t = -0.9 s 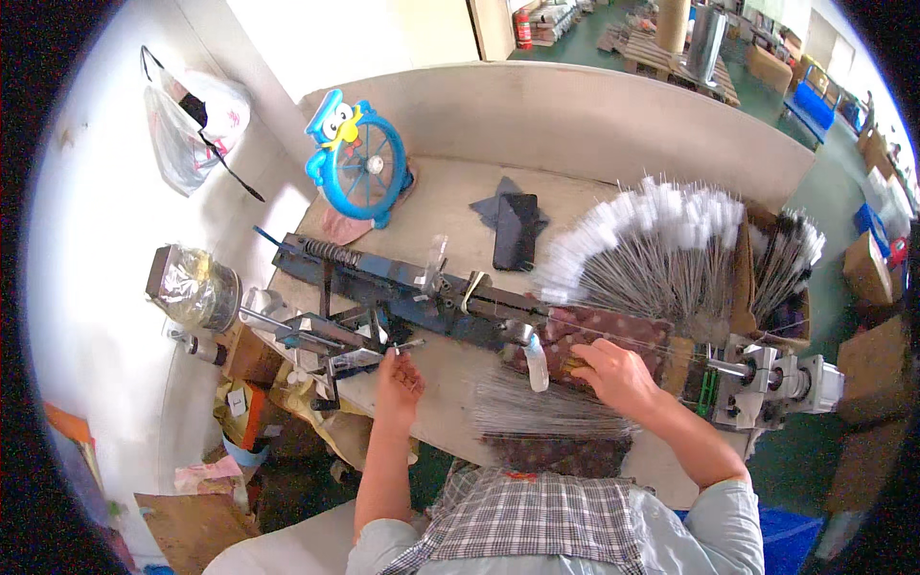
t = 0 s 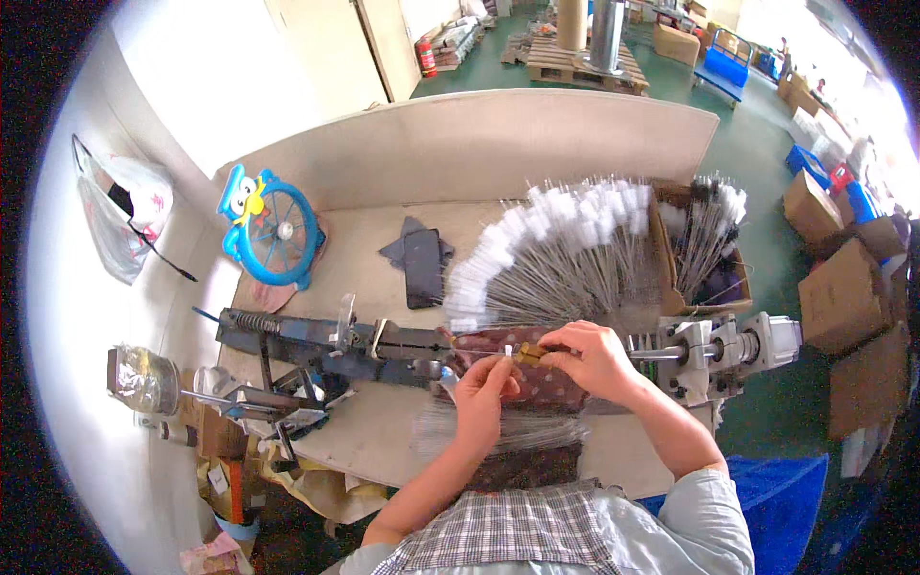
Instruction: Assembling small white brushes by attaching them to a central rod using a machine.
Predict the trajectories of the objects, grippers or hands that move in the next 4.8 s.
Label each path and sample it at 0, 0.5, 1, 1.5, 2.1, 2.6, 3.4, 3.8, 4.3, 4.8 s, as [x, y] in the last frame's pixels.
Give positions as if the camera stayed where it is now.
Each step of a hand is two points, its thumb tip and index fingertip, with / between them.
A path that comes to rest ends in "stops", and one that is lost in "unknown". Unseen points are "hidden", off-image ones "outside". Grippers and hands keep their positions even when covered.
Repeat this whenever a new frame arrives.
yellow bristle clamp: [529, 354] [521, 356] [494, 352] [468, 356] [481, 350] [477, 353] [480, 352] [487, 357] [488, 361] [497, 368]
white bristle tuft: [509, 351] [473, 348] [473, 351] [464, 352] [472, 348] [470, 351] [472, 350] [477, 351] [487, 350] [487, 350]
metal brush wire: [486, 352] [486, 352] [486, 352] [486, 352] [486, 352] [486, 352] [486, 352] [486, 352] [521, 348] [551, 351]
left hand: [503, 362]/[510, 360] [473, 360]/[479, 360] [470, 359]/[484, 366] [440, 360]/[464, 354] [482, 356]/[482, 353] [471, 360]/[475, 359] [480, 357]/[479, 352] [450, 356]/[476, 347] [451, 367]/[480, 355] [287, 448]/[296, 448]
right hand: [547, 359]/[548, 341] [536, 361]/[536, 345] [492, 349]/[493, 339] [475, 368]/[474, 342] [507, 366]/[499, 350] [491, 367]/[485, 347] [499, 366]/[493, 348] [516, 361]/[516, 344] [536, 375]/[531, 359] [561, 421]/[560, 414]

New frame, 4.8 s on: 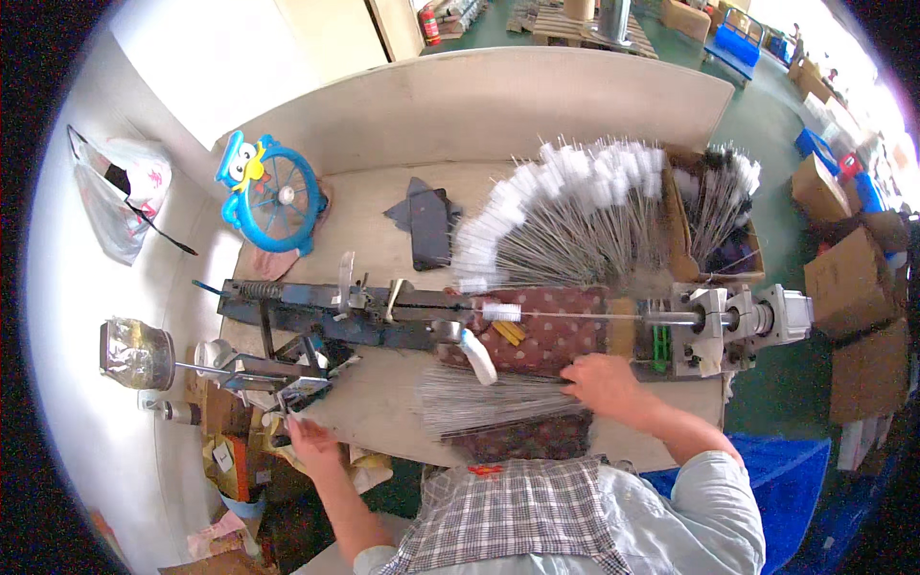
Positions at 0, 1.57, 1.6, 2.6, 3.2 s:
metal brush wire: [561, 315] [603, 173] [596, 208] hidden hidden
metal brush wire: hidden [633, 269] [627, 270] [576, 318] [579, 315]
left hand: [289, 421]/[299, 421] [569, 368]/[574, 370] [589, 359]/[589, 353] [443, 377]/[445, 368] [482, 349]/[473, 360]
right hand: [570, 388]/[570, 381] [670, 297]/[660, 283] [660, 297]/[649, 285] [473, 321]/[478, 314] [480, 321]/[486, 314]

